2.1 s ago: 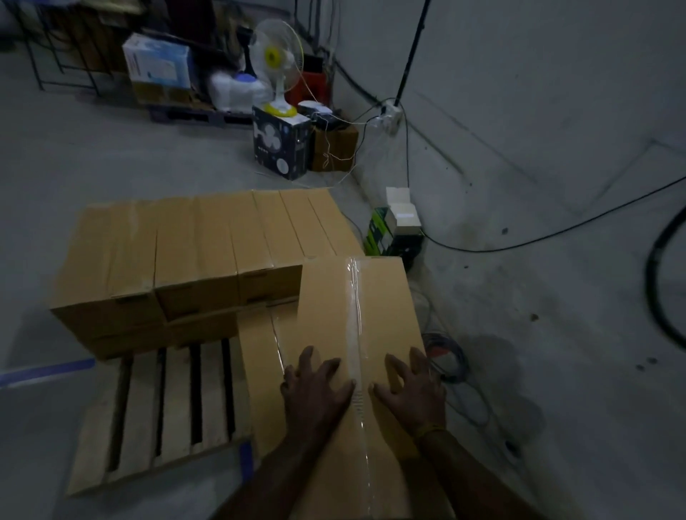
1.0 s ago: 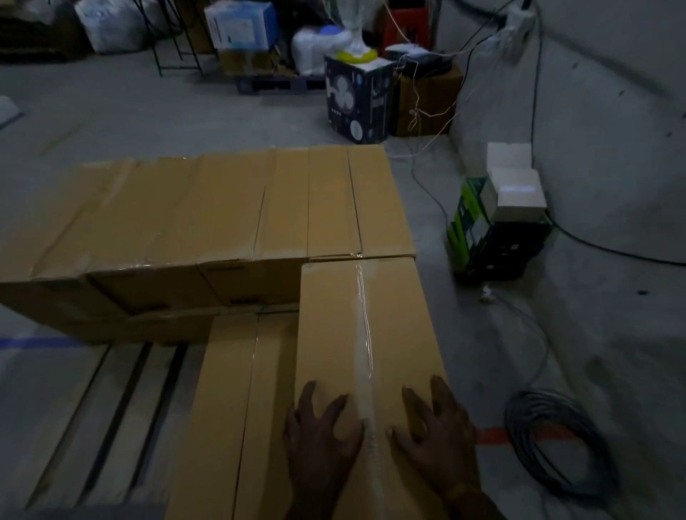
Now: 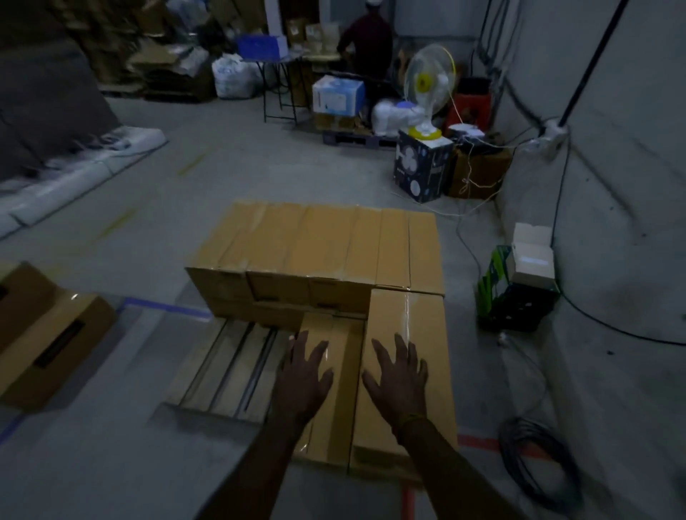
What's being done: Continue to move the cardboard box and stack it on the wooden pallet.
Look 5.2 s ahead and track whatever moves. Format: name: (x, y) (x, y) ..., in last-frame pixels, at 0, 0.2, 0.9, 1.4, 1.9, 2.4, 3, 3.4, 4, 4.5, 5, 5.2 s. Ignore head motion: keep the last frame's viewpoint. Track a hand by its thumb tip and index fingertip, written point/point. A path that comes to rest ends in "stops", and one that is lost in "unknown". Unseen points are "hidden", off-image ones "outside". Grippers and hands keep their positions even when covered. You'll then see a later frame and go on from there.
long taped cardboard box: (19, 300) (19, 300) (19, 300) (19, 300) (19, 300) (19, 300) (19, 300) (19, 300) (19, 300) outside outside outside
left hand: (333, 369)/(325, 341) (249, 420)/(242, 387) outside outside outside outside outside outside outside outside outside outside
right hand: (363, 370)/(376, 338) (295, 416)/(310, 375) outside outside outside outside outside outside outside outside unknown

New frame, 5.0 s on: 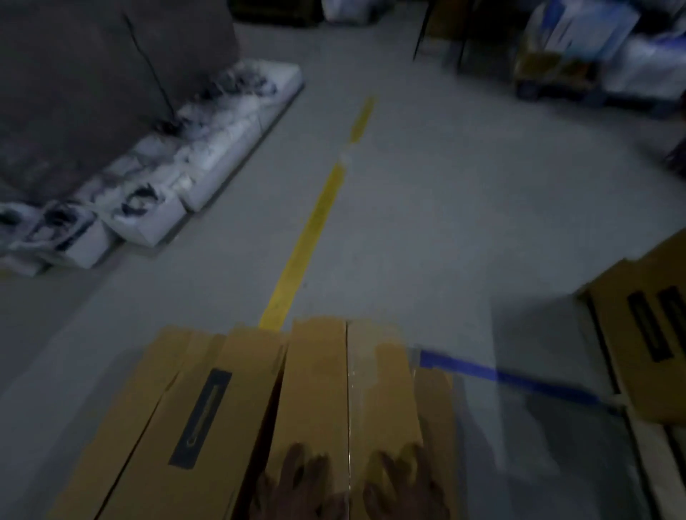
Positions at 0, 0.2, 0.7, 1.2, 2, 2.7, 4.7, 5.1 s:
long taped cardboard box: (348, 418) (391, 445) outside outside hidden hidden outside outside
left hand: (347, 490)/(329, 461) outside/(376, 483) outside unknown

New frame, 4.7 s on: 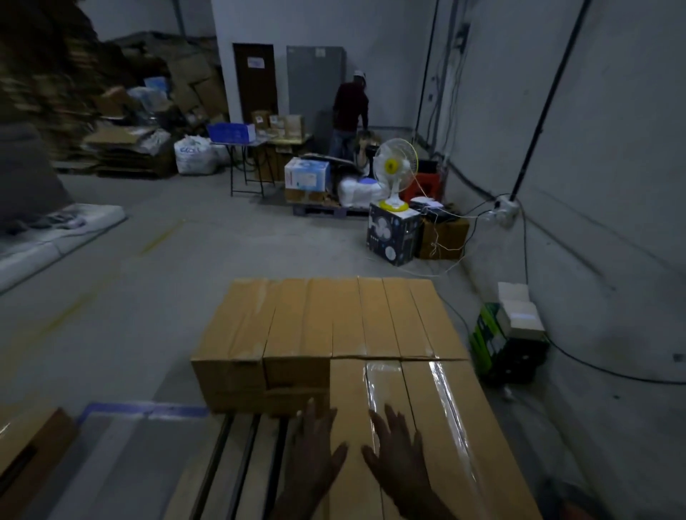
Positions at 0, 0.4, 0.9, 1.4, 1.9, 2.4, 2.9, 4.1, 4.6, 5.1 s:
long taped cardboard box: (32, 461) (32, 461) (32, 461) (32, 461) (32, 461) (32, 461) (32, 461) (32, 461) (32, 461) outside
left hand: (347, 434)/(330, 397) (367, 463)/(341, 424) (270, 478)/(234, 428) outside outside outside outside outside outside outside
right hand: (363, 441)/(372, 402) (383, 444)/(389, 398) (302, 460)/(307, 405) outside outside outside outside outside outside outside

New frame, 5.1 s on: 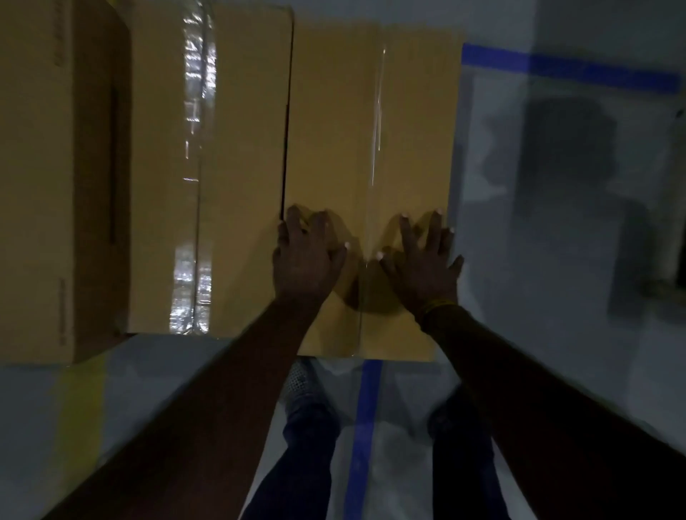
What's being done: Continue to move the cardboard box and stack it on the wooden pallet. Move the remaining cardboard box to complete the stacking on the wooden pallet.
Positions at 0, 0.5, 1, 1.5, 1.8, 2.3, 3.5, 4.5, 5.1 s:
long taped cardboard box: (370, 193) (373, 188) (398, 202) (510, 239) (589, 249) outside outside outside outside
left hand: (344, 243)/(318, 210) (347, 224)/(312, 201) (407, 231)/(371, 199) (550, 264)/(501, 233) (663, 286)/(606, 248) outside outside outside outside
right hand: (379, 253)/(407, 214) (390, 248)/(435, 205) (426, 238)/(466, 197) (577, 259)/(613, 204) outside outside outside outside outside

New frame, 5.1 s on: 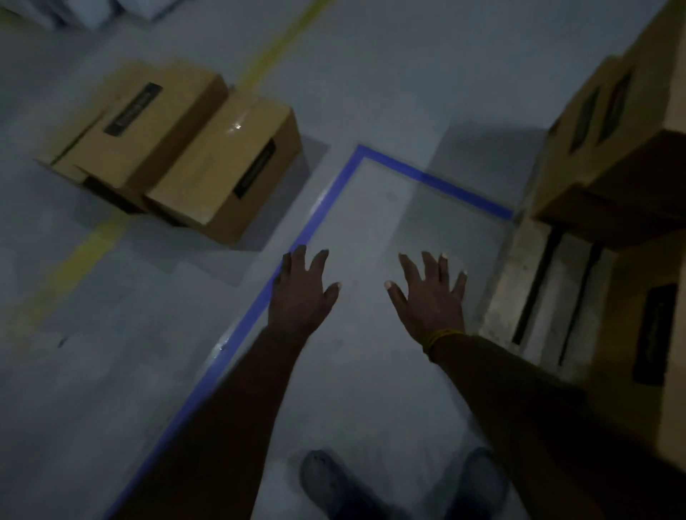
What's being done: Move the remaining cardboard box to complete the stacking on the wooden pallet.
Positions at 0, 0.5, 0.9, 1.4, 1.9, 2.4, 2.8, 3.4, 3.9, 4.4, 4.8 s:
long taped cardboard box: (227, 163) (227, 163) (227, 163) (227, 163) (227, 163) (242, 162) (244, 160) (282, 165) (353, 171) (447, 221) (635, 284)
left hand: (336, 281)/(321, 248) (247, 253)/(231, 226) (241, 209)/(229, 190) (223, 173)/(216, 157) (194, 162)/(194, 145) (201, 161)/(203, 147) (211, 162)/(208, 142) (260, 159)/(254, 146) (338, 177)/(326, 157) (437, 245)/(417, 216) (626, 315)/(591, 273)
right hand: (391, 281)/(405, 252) (303, 246)/(316, 221) (280, 209)/(295, 191) (242, 176)/(262, 164) (207, 164)/(229, 154) (215, 173)/(237, 159) (222, 174)/(248, 160) (274, 169)/(298, 158) (354, 186)/(382, 170) (460, 256)/(497, 230) (658, 329)/outside

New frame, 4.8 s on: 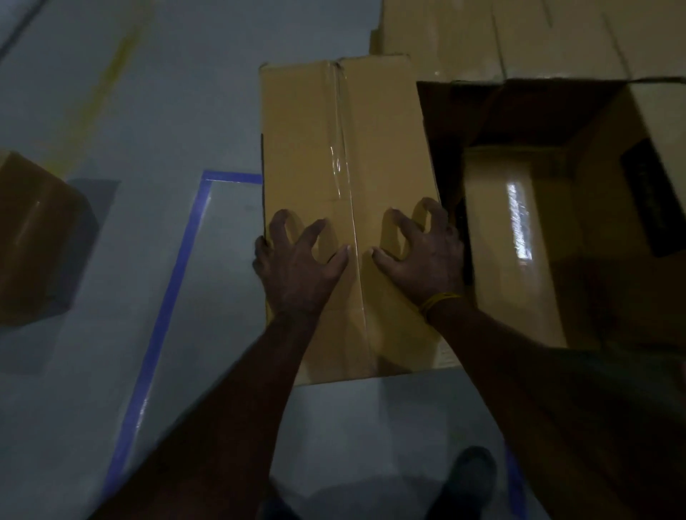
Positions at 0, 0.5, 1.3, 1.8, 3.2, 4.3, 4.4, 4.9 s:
long taped cardboard box: (352, 220) (630, 214) (649, 222) (625, 227) hidden hidden hidden hidden
Crompton cardboard box: (32, 236) (32, 236) (32, 236) (32, 236) (32, 236) (53, 230) (57, 230) (98, 231)
left hand: (346, 248)/(318, 224) (598, 241)/(563, 216) (602, 256)/(577, 215) (427, 289)/(400, 251) outside outside outside outside
right hand: (373, 249)/(396, 210) (625, 246)/(647, 210) (612, 251)/(632, 218) (444, 282)/(454, 242) outside/(8, 240) outside outside outside

